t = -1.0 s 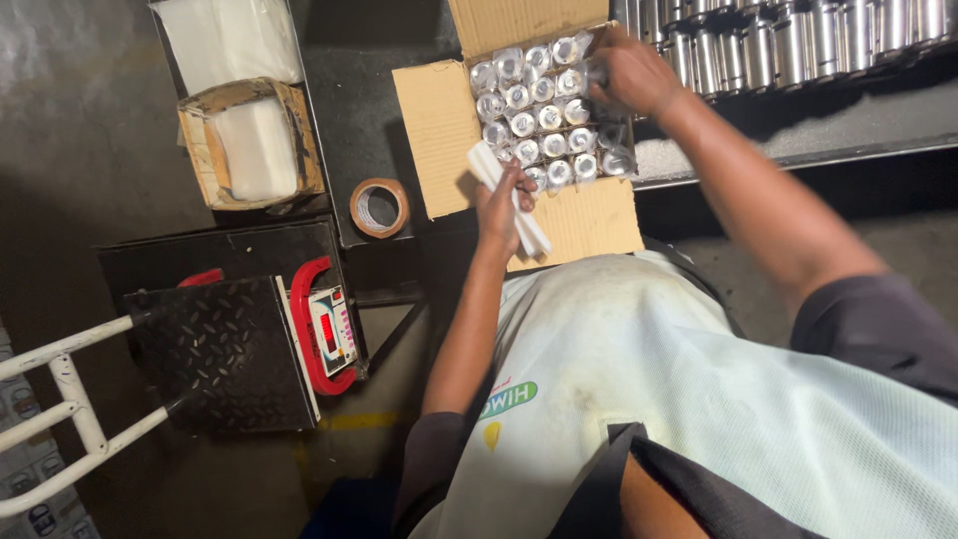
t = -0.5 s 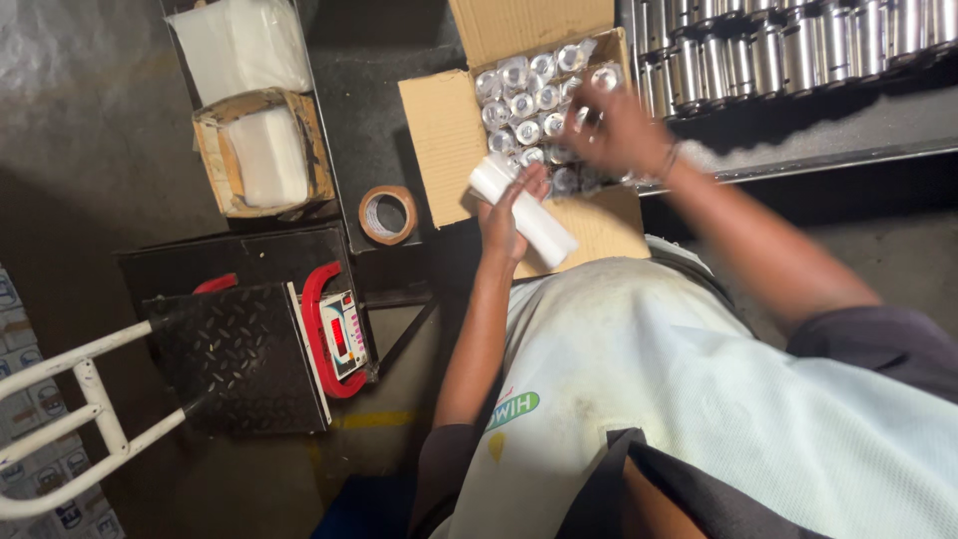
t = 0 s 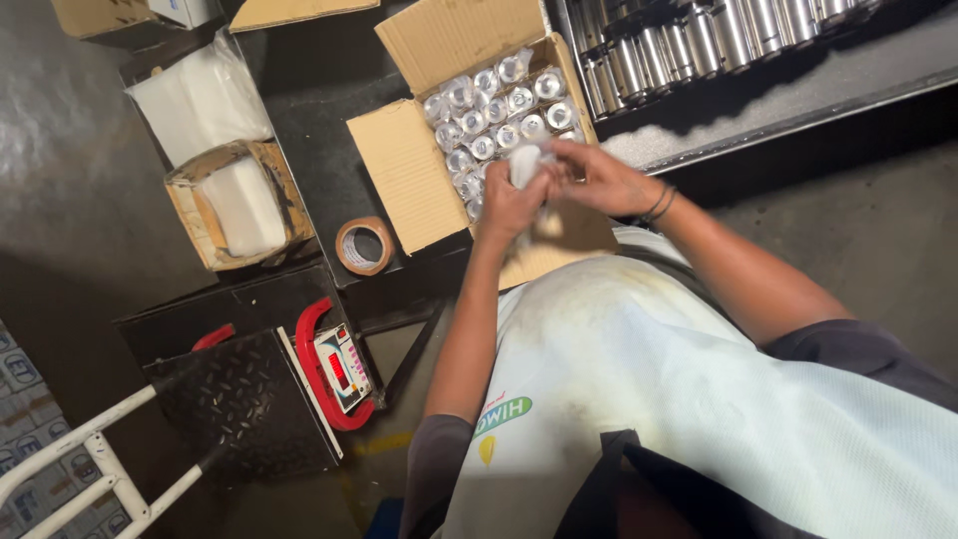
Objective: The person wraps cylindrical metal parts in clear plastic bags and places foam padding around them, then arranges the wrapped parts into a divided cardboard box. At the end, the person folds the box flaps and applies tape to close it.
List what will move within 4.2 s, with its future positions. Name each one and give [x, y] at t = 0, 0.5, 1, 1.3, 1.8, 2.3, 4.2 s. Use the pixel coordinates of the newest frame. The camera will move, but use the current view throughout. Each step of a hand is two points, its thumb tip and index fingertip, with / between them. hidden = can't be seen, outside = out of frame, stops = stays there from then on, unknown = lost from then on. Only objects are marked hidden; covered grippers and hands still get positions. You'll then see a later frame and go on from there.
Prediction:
cardboard box: [501, 132] [501, 132] [501, 132] [501, 132] [501, 132] [505, 143] [511, 214]
bundle of white plastic bags: [527, 177] [498, 180] [541, 217] [508, 198] [480, 231] [488, 242] [492, 265]
shiny metal cylinder: [733, 36] [722, 46] [553, 158] [558, 190] [541, 57] hidden hidden
clear plastic bag: [545, 168] [511, 134] [521, 154] [556, 185] [541, 57] hidden hidden
left hand: [541, 172]/[536, 165] [509, 176]/[499, 168] [565, 216]/[555, 199] [513, 168]/[518, 165] [490, 227]/[488, 229] [502, 200]/[501, 203] [528, 240]/[517, 203]
right hand: [547, 188]/[537, 149] [720, 70]/[754, 47] [581, 175]/[581, 175] [554, 174]/[532, 162] [580, 25]/[581, 26] [643, 166]/[597, 160] [458, 213]/[458, 195]

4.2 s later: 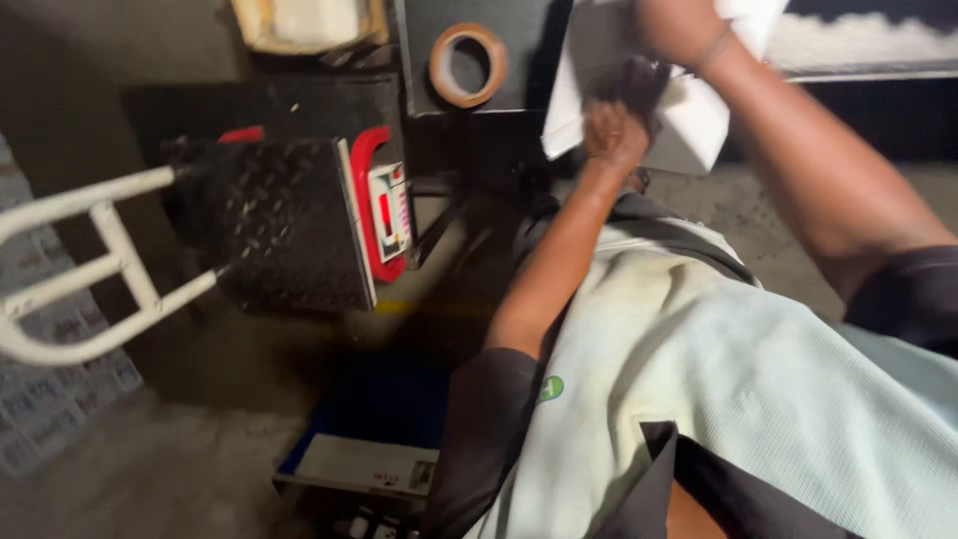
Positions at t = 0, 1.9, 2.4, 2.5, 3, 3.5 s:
cardboard box: [659, 67] [660, 58] [641, 96] [640, 101] [633, 122] [633, 122]
bundle of white plastic bags: [596, 132] [619, 116] [590, 150] [579, 247] [541, 220] [509, 197]
left hand: [651, 113]/[661, 59] [691, 93]/[632, 63] [648, 173]/[622, 142] [625, 217]/[607, 191] [620, 167]/[598, 157] [536, 192]/[522, 189]
right hand: [588, 49]/[595, 24] [642, 17]/outside unknown

